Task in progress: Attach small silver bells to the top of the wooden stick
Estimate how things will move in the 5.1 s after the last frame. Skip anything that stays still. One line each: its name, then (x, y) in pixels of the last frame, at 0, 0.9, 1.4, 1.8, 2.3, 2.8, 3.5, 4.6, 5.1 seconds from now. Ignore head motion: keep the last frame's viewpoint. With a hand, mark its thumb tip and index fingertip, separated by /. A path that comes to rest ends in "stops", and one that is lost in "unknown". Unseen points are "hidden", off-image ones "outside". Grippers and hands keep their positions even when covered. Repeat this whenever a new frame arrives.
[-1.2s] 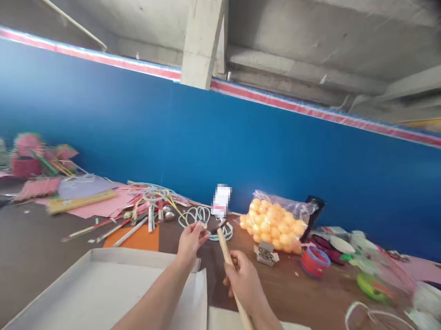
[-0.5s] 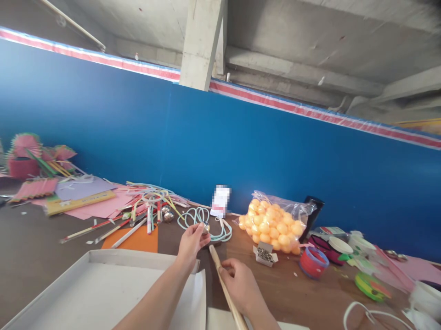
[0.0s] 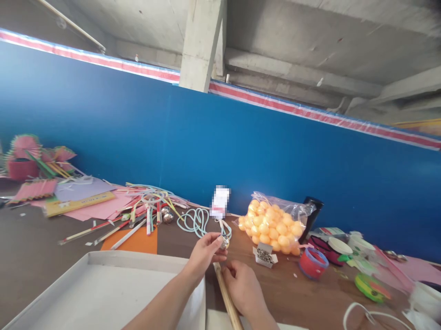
left hand: (222, 236)/(224, 237) (223, 240)/(226, 241) (224, 241)/(226, 241) (225, 240)/(226, 241) (225, 241)/(226, 243) (226, 241)/(226, 242) (220, 236)/(225, 241) (225, 242)/(228, 245) (226, 241)/(228, 246)
right hand: (227, 267)/(225, 276) (270, 253)/(272, 251) (271, 253)/(269, 254) (272, 250)/(271, 252) (270, 251)/(268, 253) (269, 246)/(268, 249) (234, 249)/(232, 250) stops

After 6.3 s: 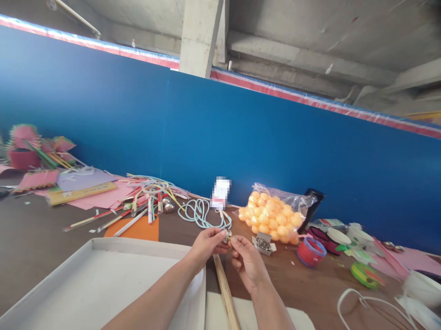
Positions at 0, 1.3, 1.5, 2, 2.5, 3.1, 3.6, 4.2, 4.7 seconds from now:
wooden-handled hammer: (224, 285) (224, 285) (224, 285) (221, 271) (232, 254) (226, 251) (223, 251) stops
small silver-studded ball: (227, 236) (226, 234) (219, 226) (215, 221) (204, 215) stops
left hand: (226, 231)/(228, 234) (224, 229)/(228, 233) (214, 221)/(222, 225) (209, 218)/(214, 219) (204, 214)/(203, 214) (204, 213)/(204, 214) (205, 212)/(206, 215) (200, 213)/(202, 213) (201, 213)/(201, 215)
right hand: (234, 239)/(232, 241) (234, 236)/(234, 240) (241, 235)/(239, 240) (220, 272)/(221, 265) (226, 247)/(226, 245) (222, 247)/(222, 239) (222, 249)/(221, 240) stops

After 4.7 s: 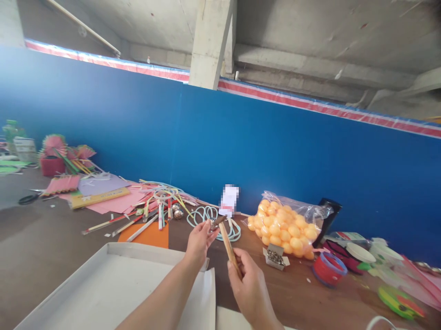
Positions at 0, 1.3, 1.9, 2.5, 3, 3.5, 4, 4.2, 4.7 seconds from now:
wooden-handled hammer: (234, 263) (236, 260) (237, 262) (238, 259) (233, 262) (233, 263) (236, 262) (234, 263) (228, 285)
right hand: (233, 264)/(231, 251) (235, 260)/(234, 248) (236, 260)/(234, 250) (237, 258)/(236, 248) (234, 260)/(232, 251) (233, 263)/(231, 251) (234, 262)/(233, 249) (233, 261)/(231, 251) (225, 271)/(222, 274)

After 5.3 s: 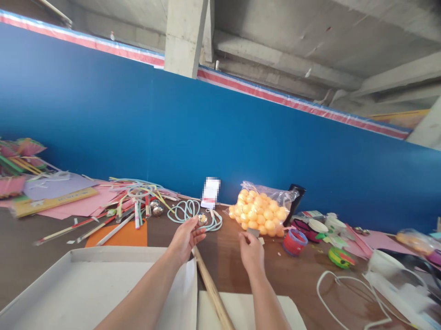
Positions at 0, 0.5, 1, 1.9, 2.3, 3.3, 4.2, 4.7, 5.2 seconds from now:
small silver-studded ball: (202, 219) (202, 220) (204, 222) (205, 222) (205, 222) (211, 226) (217, 235) stops
left hand: (199, 217)/(201, 220) (199, 218)/(200, 220) (201, 218)/(202, 220) (202, 218)/(203, 220) (203, 219)/(204, 221) (208, 222)/(210, 224) (216, 231)/(221, 227) stops
right hand: (242, 233)/(239, 235) (258, 239)/(257, 238) (258, 237)/(260, 237) (261, 237)/(264, 238) (261, 238)/(262, 240) (228, 233)/(227, 242) (226, 235)/(223, 233) (227, 236)/(225, 236) (227, 236)/(226, 237)

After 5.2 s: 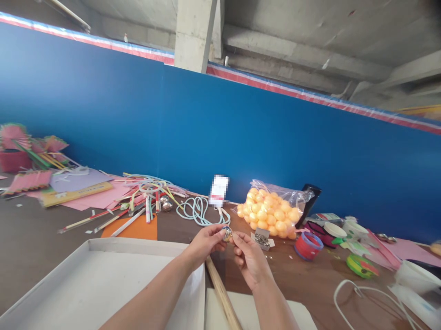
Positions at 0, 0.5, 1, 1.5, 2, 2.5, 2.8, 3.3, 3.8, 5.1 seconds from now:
wooden-handled hammer: (219, 287) (219, 287) (219, 287) (219, 287) (219, 287) (219, 287) (219, 287) (212, 267) (232, 245) (224, 247)
small silver-studded ball: (227, 235) (228, 234) (227, 234) (227, 235) (227, 235) (228, 236) (226, 231) (207, 215) (204, 215) (203, 214)
left hand: (226, 231)/(230, 227) (226, 231)/(229, 226) (226, 231)/(230, 226) (226, 231)/(231, 227) (227, 232)/(231, 227) (228, 233)/(233, 229) (224, 228)/(229, 224) (205, 213)/(205, 211) (203, 212)/(202, 210) (202, 212)/(202, 209)
right hand: (236, 235)/(234, 236) (236, 235)/(234, 237) (235, 234)/(234, 237) (234, 235)/(233, 238) (235, 235)/(233, 239) (233, 236)/(235, 241) (240, 231)/(237, 235) (218, 277)/(217, 272) (228, 238)/(228, 230) (223, 243)/(224, 230)

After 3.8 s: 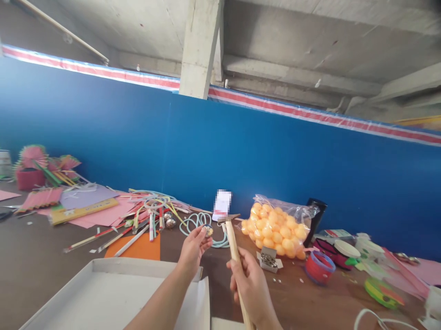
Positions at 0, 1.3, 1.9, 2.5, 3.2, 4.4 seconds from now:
wooden-handled hammer: (237, 266) (230, 268) (229, 270) (230, 267) (234, 263) (229, 265)
right hand: (233, 258)/(232, 249) (228, 264)/(228, 249) (227, 264)/(228, 250) (228, 266)/(228, 250) (233, 263)/(233, 247) (229, 271)/(228, 252)

